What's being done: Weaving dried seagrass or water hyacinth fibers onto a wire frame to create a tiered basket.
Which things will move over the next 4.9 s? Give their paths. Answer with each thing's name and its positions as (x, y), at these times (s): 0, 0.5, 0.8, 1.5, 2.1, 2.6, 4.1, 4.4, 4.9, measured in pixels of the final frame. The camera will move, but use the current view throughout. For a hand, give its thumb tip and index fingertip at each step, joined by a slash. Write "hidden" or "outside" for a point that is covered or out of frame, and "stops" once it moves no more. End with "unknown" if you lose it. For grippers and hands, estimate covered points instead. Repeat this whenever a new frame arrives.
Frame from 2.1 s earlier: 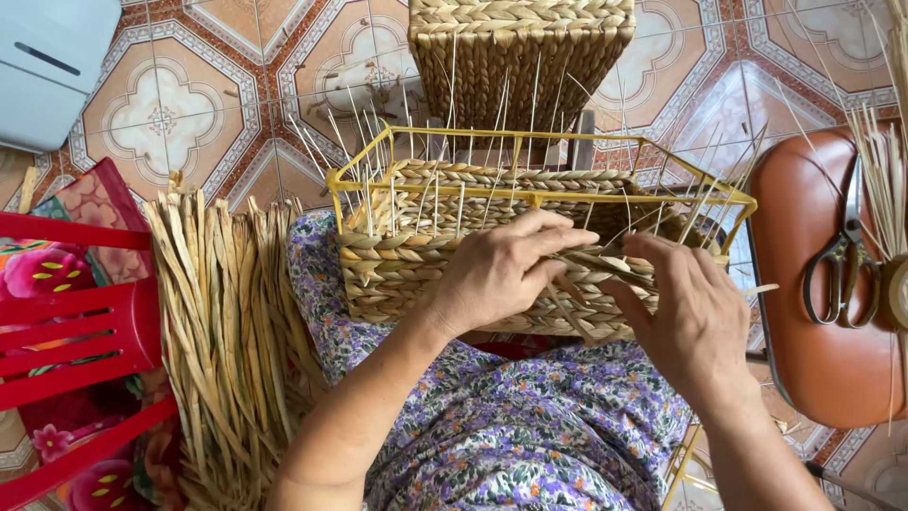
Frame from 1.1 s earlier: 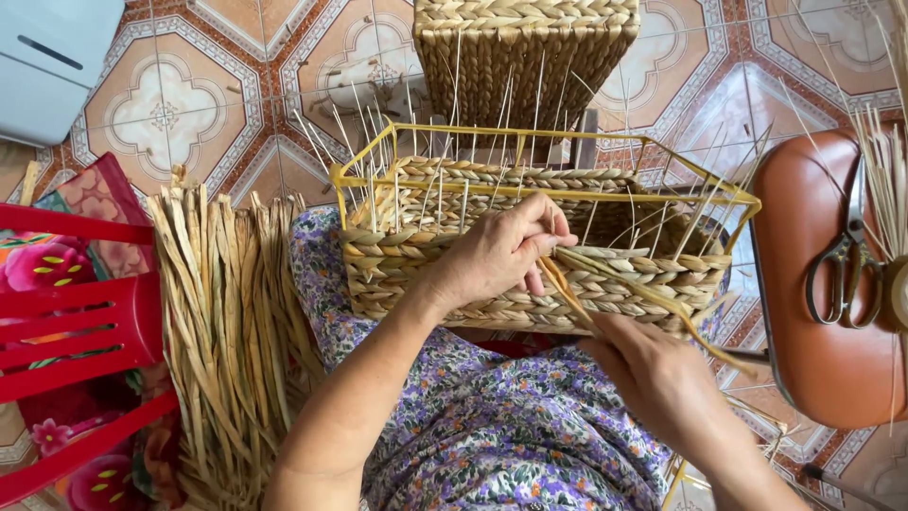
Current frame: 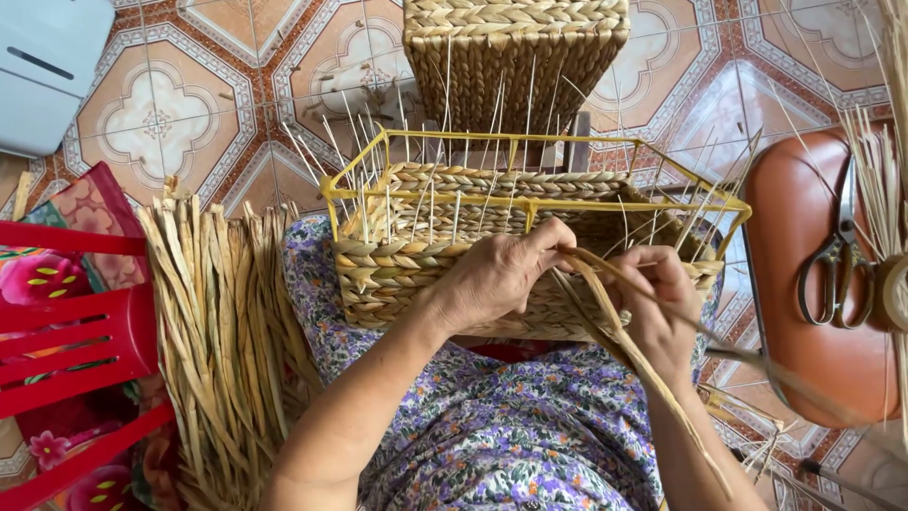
bunch of working weaving strands: (610, 298) (606, 279) (600, 283) (616, 277) (645, 265) (651, 306) (636, 264) (642, 262) (648, 243)
left hand: (562, 258)/(565, 248) (569, 255)/(583, 257) (581, 253)/(579, 253) (568, 249)/(567, 229) (575, 256)/(570, 258) (581, 276)/(595, 267) (601, 251)/(597, 228) (605, 264)/(608, 262) (592, 248)/(598, 251)
right hand: (625, 267)/(624, 267) (627, 293)/(666, 249) (644, 286)/(667, 281) (597, 310)/(603, 301) (620, 291)/(619, 269) (597, 258)/(610, 256) (600, 314)/(623, 288) (646, 293)/(648, 279) (625, 248)/(628, 216)

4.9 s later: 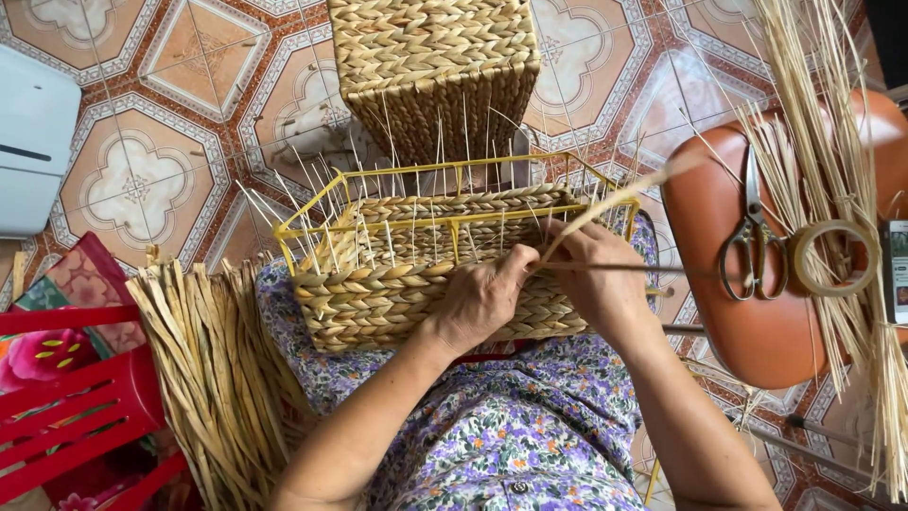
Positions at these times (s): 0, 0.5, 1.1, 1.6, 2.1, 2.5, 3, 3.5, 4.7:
bunch of working weaving strands: (575, 248) (576, 270) (569, 273) (570, 275) (575, 264) (576, 249) (589, 237) (581, 254) (605, 260)
left hand: (523, 262)/(529, 264) (545, 249)/(541, 256) (541, 240)/(547, 242) (517, 249)/(511, 240) (539, 241)/(528, 220) (546, 240)/(543, 233) (552, 250)/(546, 247) (555, 251)/(551, 246) (576, 265)/(573, 256)
right hand: (558, 255)/(555, 225) (571, 282)/(567, 272) (600, 277)/(600, 268) (621, 282)/(632, 264) (553, 296)/(555, 275) (568, 284)/(560, 262) (584, 262)/(581, 249) (597, 259)/(586, 260) (618, 286)/(610, 264)

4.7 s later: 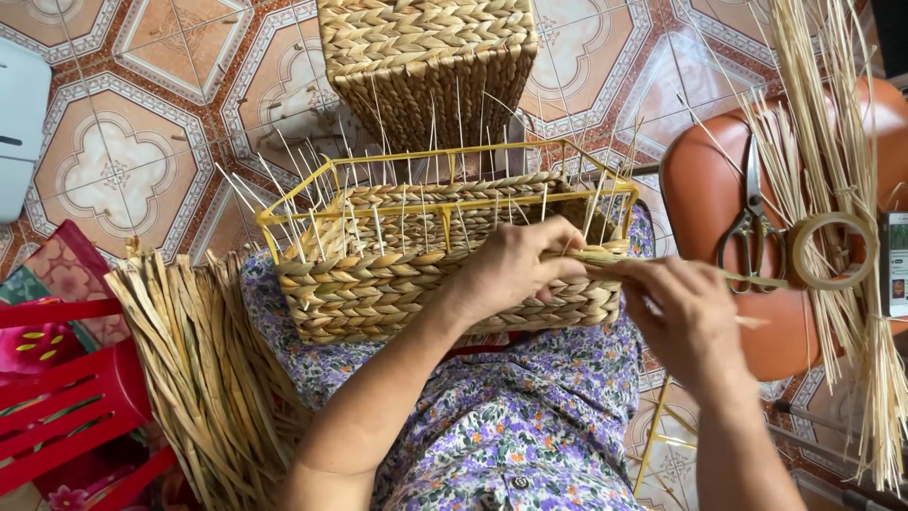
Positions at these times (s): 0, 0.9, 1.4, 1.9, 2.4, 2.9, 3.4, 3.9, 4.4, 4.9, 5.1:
bunch of working weaving strands: (610, 261) (611, 252) (605, 257) (623, 260) (615, 235) (627, 235) (634, 265) (636, 259) (637, 244) (632, 230) (631, 225)
left hand: (580, 265)/(576, 255) (587, 236)/(583, 239) (573, 223)/(575, 205) (604, 268)/(600, 208) (591, 242)/(581, 235) (603, 236)/(601, 229) (607, 229)/(610, 227) (591, 250)/(594, 188) (626, 253)/(615, 247) (623, 242)/(610, 238) (624, 234)/(609, 235)
right hand: (622, 289)/(616, 266) (608, 261)/(601, 241) (637, 255)/(644, 251) (634, 293)/(639, 272) (632, 245)/(630, 232) (641, 242)/(638, 237) (669, 263)/(678, 256) (630, 306)/(659, 282) (642, 232)/(648, 222) (650, 233)/(648, 214) (643, 226)/(631, 209)

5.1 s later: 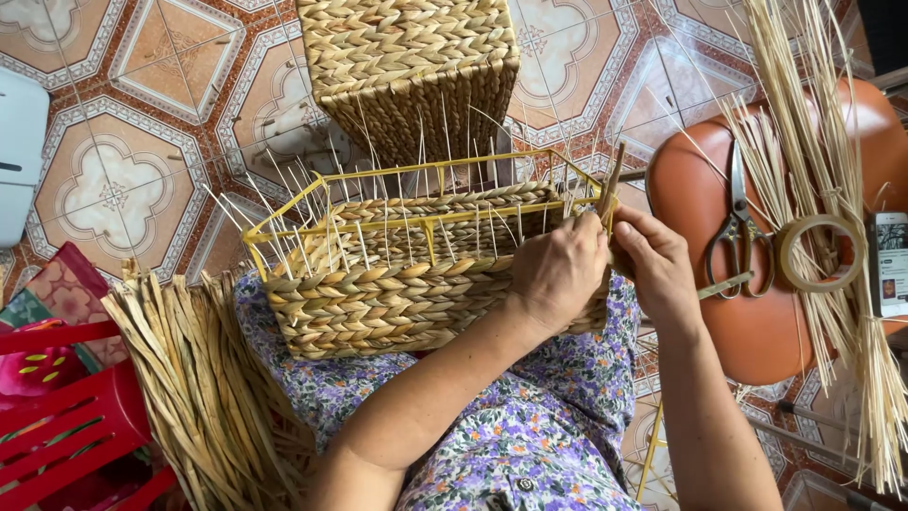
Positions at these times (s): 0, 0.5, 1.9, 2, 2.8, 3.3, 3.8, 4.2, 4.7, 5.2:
partly woven basket on yellow wire frame: (430, 255) (432, 255) (429, 284) stops
bunch of working weaving strands: (613, 227) (610, 246) (609, 256) stops
long dried water hyacinth strand: hidden hidden hidden hidden hidden (135, 363) (114, 399) (58, 396) (19, 457) (432, 334)
left hand: (604, 237)/(590, 239) (594, 231)/(585, 232) (301, 329)/(301, 314) (209, 356)/(205, 341) (212, 372)/(201, 376) (152, 386)/(162, 386) (77, 385)/(77, 391) (18, 391)/(10, 393) outside (392, 359)/(402, 364)
right hand: (624, 228)/(612, 212) (620, 218)/(615, 217) (669, 249)/(665, 218) (666, 256)/(656, 235) (643, 273)/(637, 262) (661, 266)/(653, 257) (653, 268)/(647, 257) (643, 259)/(639, 245) (507, 261)/(499, 259) (453, 336)/(445, 285)

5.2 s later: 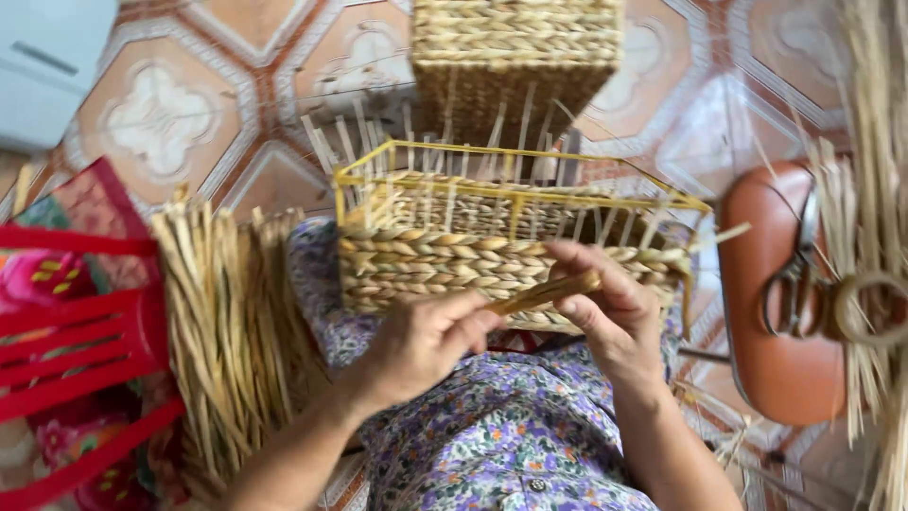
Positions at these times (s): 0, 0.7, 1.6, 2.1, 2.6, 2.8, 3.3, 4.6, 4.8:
partly woven basket on yellow wire frame: (514, 241) (506, 233) (499, 233) (500, 231) (502, 230) (499, 230) (504, 225) (539, 328) (529, 333)
bunch of working weaving strands: (695, 255) (703, 268) (698, 270) (701, 265) (707, 267) (711, 254) (711, 231) (427, 373) (429, 417)
long dried water hyacinth strand: (532, 297) hidden hidden hidden hidden hidden hidden (517, 292) (525, 332)
left hand: (485, 313)/(489, 321) (694, 249)/(686, 242) (674, 232)/(657, 251) (675, 233)/(673, 251) (685, 237)/(685, 242) (686, 239)/(687, 247) (704, 242)/(684, 248) (402, 363)/(404, 361) (409, 397)/(400, 392)
right hand: (558, 302)/(557, 251) outside (703, 241)/(708, 231) (707, 244)/(701, 236) (710, 251)/(708, 243) (721, 279)/(726, 271) (719, 227)/(727, 207) (681, 413)/(706, 370) (657, 424)/(683, 380)

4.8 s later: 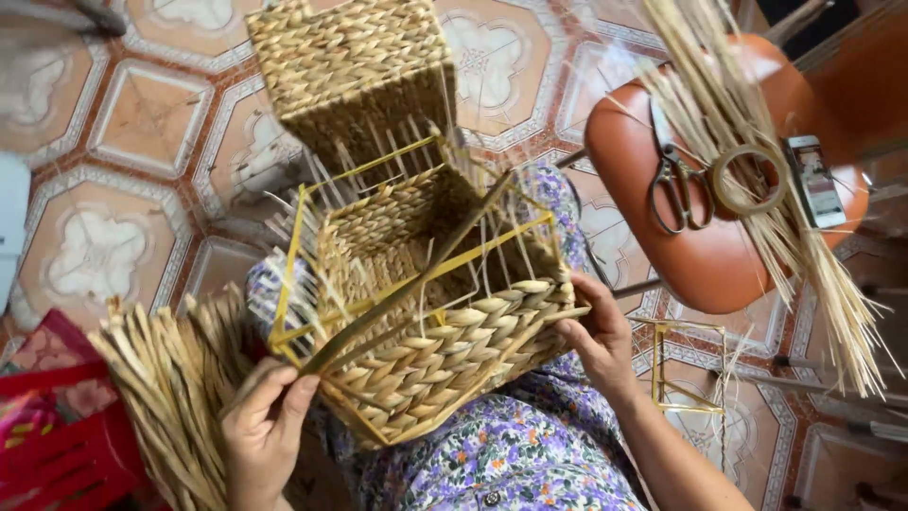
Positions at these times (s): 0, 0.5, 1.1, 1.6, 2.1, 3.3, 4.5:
partly woven basket on yellow wire frame: (426, 291) (400, 308) (374, 324) (372, 320) (364, 314) (370, 307) (366, 300)
bunch of working weaving strands: (340, 390) (353, 401) (350, 416) (335, 426) (361, 398) (378, 362) (367, 373)
long dried water hyacinth strand: (404, 284) (418, 287) (416, 281) (385, 259) (362, 362) hidden (371, 390)
left hand: (311, 376)/(303, 375) (317, 371)/(294, 357) (310, 388)/(296, 378) (305, 385)/(301, 382) (303, 379)/(311, 369) (324, 377)/(313, 369) (304, 385)/(278, 369)
right hand: (562, 323)/(570, 277) (662, 301)/(685, 272) (492, 378)/(464, 360) (345, 402)/(344, 403) (409, 366)/(396, 344) (386, 364)/(352, 336) (398, 384)/(383, 362)

